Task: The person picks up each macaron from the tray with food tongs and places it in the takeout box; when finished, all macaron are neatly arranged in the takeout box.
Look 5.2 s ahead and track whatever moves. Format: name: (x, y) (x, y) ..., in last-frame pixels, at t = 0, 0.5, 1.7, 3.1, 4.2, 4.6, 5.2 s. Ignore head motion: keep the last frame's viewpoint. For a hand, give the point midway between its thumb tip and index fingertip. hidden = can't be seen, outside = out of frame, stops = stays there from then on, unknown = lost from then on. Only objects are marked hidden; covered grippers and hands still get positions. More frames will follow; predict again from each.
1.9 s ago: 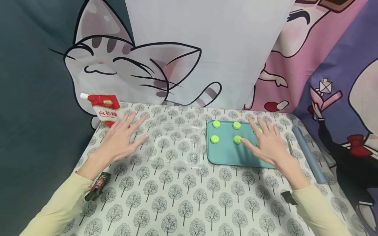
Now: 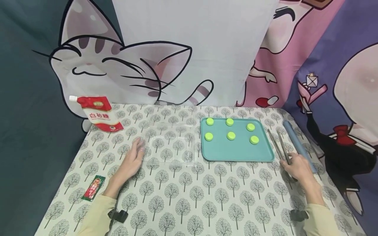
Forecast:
metal food tongs: (282, 150) (285, 148) (272, 155) (244, 138) (187, 133) (175, 138) (174, 138)
green macaron: (255, 140) (255, 140) (254, 139) (223, 123) (167, 127) (157, 136) (155, 138)
right hand: (288, 158) (292, 156) (283, 165) (256, 148) (198, 139) (185, 142) (183, 142)

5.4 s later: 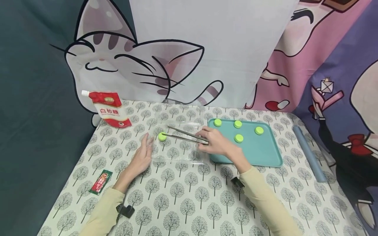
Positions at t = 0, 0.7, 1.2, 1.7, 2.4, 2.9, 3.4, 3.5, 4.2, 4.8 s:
metal food tongs: (187, 136) (229, 134) (249, 138) (259, 148) (260, 152) (258, 147) (248, 142) (244, 140) (217, 137) (199, 140)
green macaron: (239, 138) (239, 138) (239, 138) (239, 138) (239, 137) (235, 130) (225, 124) (221, 123) (193, 125) (177, 135)
right hand: (197, 141) (238, 141) (259, 148) (268, 158) (268, 161) (266, 156) (257, 150) (254, 149) (226, 144) (208, 146)

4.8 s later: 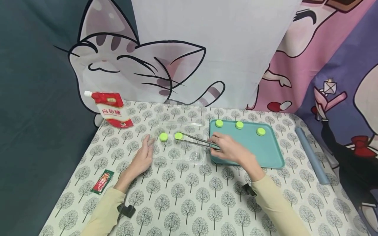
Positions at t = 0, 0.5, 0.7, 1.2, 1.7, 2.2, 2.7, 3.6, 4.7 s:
metal food tongs: (200, 141) (198, 141) (199, 141) (210, 139) (234, 140) (241, 146) (239, 147) (240, 145) (215, 137)
green macaron: (218, 138) (218, 138) (218, 138) (218, 138) (218, 138) (218, 138) (218, 138) (218, 135) (193, 133)
right hand: (209, 146) (206, 146) (207, 146) (220, 145) (244, 147) (251, 152) (248, 154) (249, 152) (224, 142)

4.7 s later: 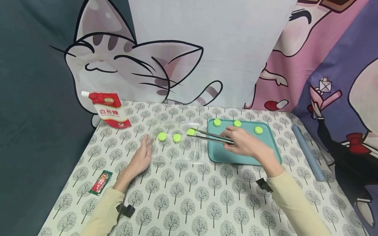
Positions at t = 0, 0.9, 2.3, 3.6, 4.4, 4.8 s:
metal food tongs: (213, 136) (210, 138) (254, 134) (275, 145) (273, 141) (265, 139)
green macaron: (259, 130) (259, 130) (259, 130) (259, 130) (255, 124) (246, 120)
right hand: (223, 141) (218, 143) (263, 141) (284, 152) (280, 149) (273, 147)

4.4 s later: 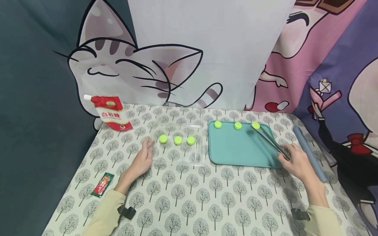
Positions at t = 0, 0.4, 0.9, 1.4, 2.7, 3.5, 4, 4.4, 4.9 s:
metal food tongs: (273, 142) (265, 140) (241, 140) (213, 144) (183, 152) (196, 148) (222, 140) (240, 136) (253, 137)
green macaron: (255, 125) (246, 122) (217, 125) (189, 132) (160, 151) stops
right hand: (281, 150) (273, 148) (250, 148) (221, 149) (190, 155) (207, 153) (232, 148) (249, 144) (259, 145)

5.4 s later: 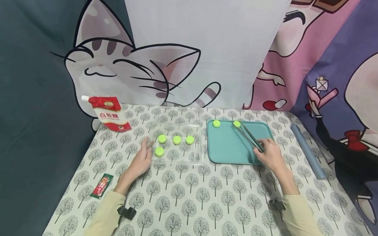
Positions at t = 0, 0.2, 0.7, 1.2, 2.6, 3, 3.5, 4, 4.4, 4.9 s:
metal food tongs: (250, 138) (249, 139) (252, 137) (249, 135) (209, 143) (201, 148) (198, 153) (197, 153) (204, 146) (223, 136)
green macaron: (237, 124) (236, 124) (238, 122) (232, 116) (182, 132) (176, 141) (175, 150) stops
right hand: (258, 145) (257, 145) (259, 145) (257, 144) (218, 149) (210, 154) (207, 158) (208, 157) (215, 153) (231, 144)

